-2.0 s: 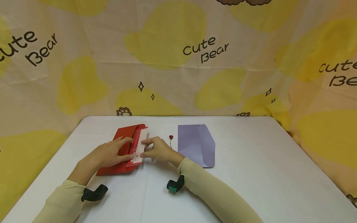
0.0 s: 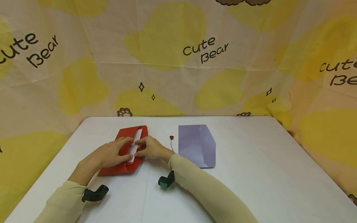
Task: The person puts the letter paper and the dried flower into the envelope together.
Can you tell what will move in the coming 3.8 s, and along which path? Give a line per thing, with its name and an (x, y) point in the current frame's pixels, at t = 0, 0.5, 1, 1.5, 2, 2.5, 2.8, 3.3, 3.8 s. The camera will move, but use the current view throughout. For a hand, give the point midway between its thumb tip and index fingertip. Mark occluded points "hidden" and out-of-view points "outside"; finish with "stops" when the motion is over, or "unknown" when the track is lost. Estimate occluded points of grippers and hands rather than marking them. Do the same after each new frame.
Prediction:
right hand: (132, 149) (131, 148) (129, 148) (128, 149) (126, 148) (129, 146) (133, 144) (141, 140) (149, 140)

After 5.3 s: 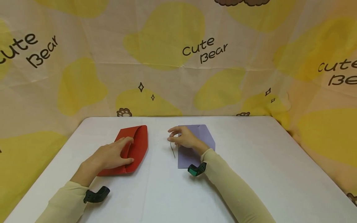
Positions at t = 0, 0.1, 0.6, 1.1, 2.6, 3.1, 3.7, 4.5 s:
right hand: (166, 137) (166, 137) (168, 141) (169, 146) (172, 146) stops

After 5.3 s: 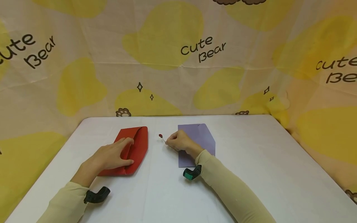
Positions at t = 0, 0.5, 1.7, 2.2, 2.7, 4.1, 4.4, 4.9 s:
dried red flower: (163, 139) (158, 140) (147, 140) (142, 141) (136, 140) (133, 140) stops
right hand: (164, 145) (158, 145) (144, 145) (139, 144) (135, 143) stops

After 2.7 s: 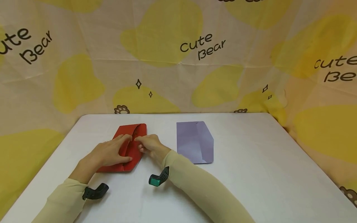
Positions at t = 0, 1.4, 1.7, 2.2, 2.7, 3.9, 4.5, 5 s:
right hand: (134, 141) (130, 141) (131, 141) (131, 141) (130, 142) (126, 152) (127, 147) (132, 141)

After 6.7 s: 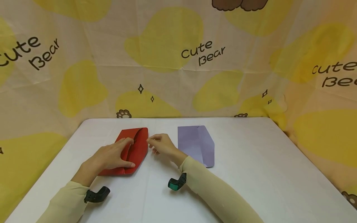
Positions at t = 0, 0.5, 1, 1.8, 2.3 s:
right hand: (145, 141) (150, 140) (152, 139) stops

